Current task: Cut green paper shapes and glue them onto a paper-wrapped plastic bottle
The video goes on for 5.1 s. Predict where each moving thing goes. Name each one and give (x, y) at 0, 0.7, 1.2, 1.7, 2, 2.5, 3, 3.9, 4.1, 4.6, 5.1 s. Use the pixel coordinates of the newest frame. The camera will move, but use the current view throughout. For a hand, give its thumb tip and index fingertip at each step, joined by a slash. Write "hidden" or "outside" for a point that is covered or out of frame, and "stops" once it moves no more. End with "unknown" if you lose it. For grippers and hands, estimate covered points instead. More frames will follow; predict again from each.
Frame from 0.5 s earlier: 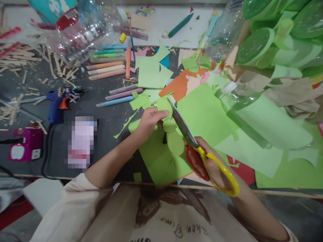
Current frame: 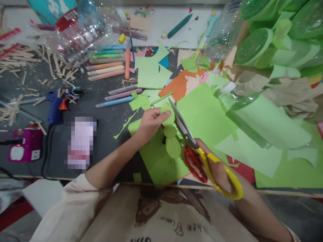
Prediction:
scissors with red and yellow handles: hidden (197, 148) (200, 147) (212, 142) (217, 139) (223, 122) stops
green three-lobed paper cutout: (170, 130) (168, 131) (162, 130) (160, 131) (160, 125) (156, 118) (165, 124) (176, 116) (177, 115) (189, 109) (188, 107)
left hand: (176, 110)/(155, 123) (176, 111)/(154, 123) (173, 112)/(168, 123) (176, 114)/(169, 126) (170, 104)/(164, 118) (165, 97)/(154, 107) (180, 111)/(158, 115) (175, 120)/(172, 98) (177, 120)/(174, 100) (148, 94)/(150, 107) (144, 93)/(143, 110)

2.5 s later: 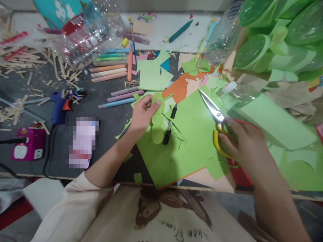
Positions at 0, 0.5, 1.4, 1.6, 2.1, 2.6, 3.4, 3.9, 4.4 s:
green three-lobed paper cutout: (157, 120) (166, 126) (177, 117) (178, 117) (190, 111) (188, 109) (180, 113) stops
left hand: (166, 99)/(155, 109) (181, 112)/(159, 117) (176, 121)/(173, 100) (178, 121)/(175, 102) (150, 96)/(151, 109) (146, 95)/(144, 112) (156, 97)/(153, 116) (77, 110)/(56, 113) (72, 106)/(57, 106)
right hand: (219, 133)/(223, 121) (165, 131)/(164, 116) (172, 125)/(173, 106) (173, 125)/(172, 104) (183, 116)/(190, 94) (180, 116)/(187, 92) (173, 124)/(176, 98) (174, 125)/(176, 97) (176, 124)/(175, 96)

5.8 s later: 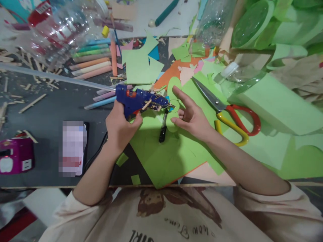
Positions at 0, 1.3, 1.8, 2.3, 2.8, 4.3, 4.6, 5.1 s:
green three-lobed paper cutout: (174, 106) (175, 103) (175, 104) (175, 105) (173, 107) (173, 106) (179, 99) (178, 100)
blue hot glue gun: (137, 100) (137, 103) (138, 103) (135, 101) (137, 103) (135, 102) (130, 99) (53, 97)
left hand: (135, 114)/(128, 98) (135, 115)/(127, 105) (134, 117)/(125, 106) (131, 114)/(122, 103) (134, 118)/(126, 108) (129, 115)/(123, 108) (132, 112)/(122, 103) (77, 111)/(56, 114)
right hand: (167, 119)/(167, 86) (168, 118)/(171, 82) (169, 118)/(171, 82) (167, 118)/(169, 85) (166, 122)/(165, 89) (169, 120)/(168, 87) (173, 114)/(177, 82) (173, 112)/(176, 80)

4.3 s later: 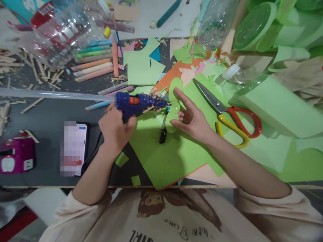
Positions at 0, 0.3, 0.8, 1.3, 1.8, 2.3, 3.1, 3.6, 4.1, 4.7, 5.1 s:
green three-lobed paper cutout: (174, 108) (180, 101) (179, 101) (179, 103) (170, 113) (166, 111) (166, 114) (166, 115) (166, 117) (169, 107) (165, 102)
blue hot glue gun: (135, 103) (131, 100) (55, 97) (51, 101) (49, 106) stops
plastic bottle wrapped in green paper: (275, 104) (275, 104) (275, 104) (275, 104) (275, 104) (275, 104) (222, 129) (217, 127) (216, 128) (215, 127) (211, 122)
left hand: (130, 116)/(124, 109) (132, 113)/(123, 104) (78, 111)/(58, 114) (80, 96)/(77, 91) (172, 122)/(170, 100) (163, 118)/(165, 98) (166, 122)/(168, 101) (164, 123)/(171, 102) (164, 125)/(177, 106) (158, 120)/(173, 109) (157, 119)/(166, 100)
right hand: (170, 122)/(169, 89) (174, 115)/(178, 83) (174, 114)/(177, 82) (172, 115)/(176, 81) (165, 127)/(164, 90) (202, 104)/(202, 85) (210, 137)/(211, 109) (199, 135)/(201, 112) (199, 134)/(198, 113) (197, 135)/(202, 109) (191, 129)/(197, 104)

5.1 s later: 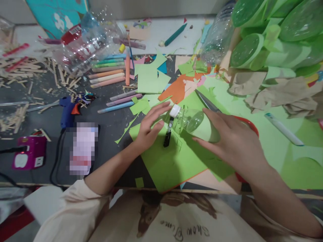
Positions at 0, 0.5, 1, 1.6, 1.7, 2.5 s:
left hand: (164, 123)/(173, 106) (167, 124)/(172, 103) (161, 124)/(164, 105) (162, 122)/(168, 106) (163, 122)/(170, 106) (163, 123)/(171, 105)
right hand: (194, 133)/(200, 112) (189, 132)/(195, 111) (191, 130)/(199, 110) (191, 129)/(199, 103) stops

